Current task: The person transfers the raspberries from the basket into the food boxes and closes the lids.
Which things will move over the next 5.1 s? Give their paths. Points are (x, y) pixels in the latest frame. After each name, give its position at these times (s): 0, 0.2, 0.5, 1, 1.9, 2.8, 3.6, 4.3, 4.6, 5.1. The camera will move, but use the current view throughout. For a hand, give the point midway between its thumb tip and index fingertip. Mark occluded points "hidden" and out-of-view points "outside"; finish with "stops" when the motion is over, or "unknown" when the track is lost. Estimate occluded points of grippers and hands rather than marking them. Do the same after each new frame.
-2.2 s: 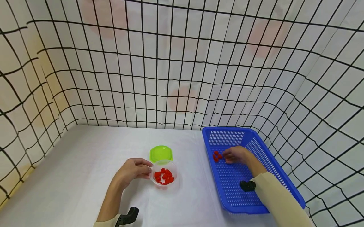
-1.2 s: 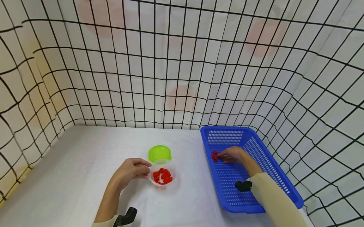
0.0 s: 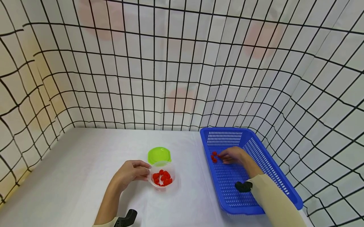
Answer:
red raspberry: (219, 156) (218, 156) (218, 154) (216, 148) (193, 137) (167, 163) (161, 171) (161, 172) hidden hidden
right hand: (223, 155) (222, 154) (221, 153) (218, 147) (195, 137) (169, 161) (165, 169) (165, 170) (165, 169) (170, 159)

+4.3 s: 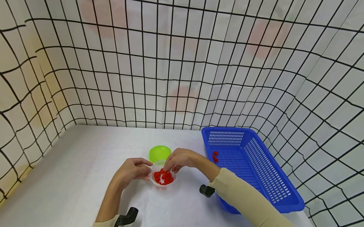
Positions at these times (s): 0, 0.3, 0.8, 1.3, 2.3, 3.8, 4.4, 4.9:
red raspberry: (216, 160) (216, 160) (216, 160) (216, 160) (216, 160) (217, 160) (216, 153) (212, 140)
right hand: (167, 169) (167, 168) (172, 158) (191, 140) (222, 149) (219, 159) (219, 151) (215, 138)

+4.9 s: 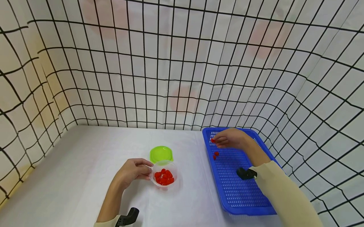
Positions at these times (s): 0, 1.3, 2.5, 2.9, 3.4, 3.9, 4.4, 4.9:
red raspberry: (213, 141) (166, 163) (164, 169) (164, 171) hidden hidden hidden hidden
right hand: (215, 138) (168, 161) (167, 166) (167, 165) (168, 164) (178, 152) (199, 138) (216, 142)

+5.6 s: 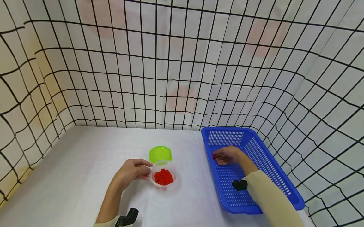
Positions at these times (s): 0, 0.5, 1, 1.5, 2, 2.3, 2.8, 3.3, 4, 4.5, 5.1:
red raspberry: (214, 156) (214, 157) (214, 156) (216, 154) (213, 144) (211, 139) (198, 141) (181, 151) (168, 164) stops
right hand: (217, 154) (217, 155) (218, 156) (219, 152) (216, 142) (214, 139) (201, 141) (184, 150) (170, 163) stops

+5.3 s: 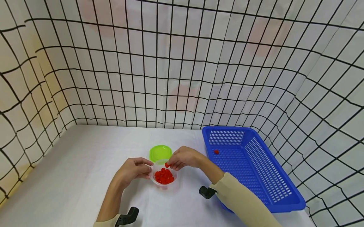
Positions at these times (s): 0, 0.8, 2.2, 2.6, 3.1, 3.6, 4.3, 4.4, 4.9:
right hand: (170, 164) (171, 163) (214, 136) (221, 140) (224, 146) (222, 148) (220, 150) stops

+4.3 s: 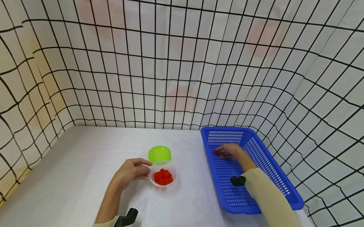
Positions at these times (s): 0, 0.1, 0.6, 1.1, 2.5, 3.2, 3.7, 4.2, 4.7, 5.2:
red raspberry: (215, 153) (215, 153) (215, 153) (218, 150) (203, 131) (179, 148) (166, 160) (163, 169) stops
right hand: (219, 150) (219, 150) (218, 152) (220, 149) (205, 131) (181, 147) (168, 159) (165, 167) stops

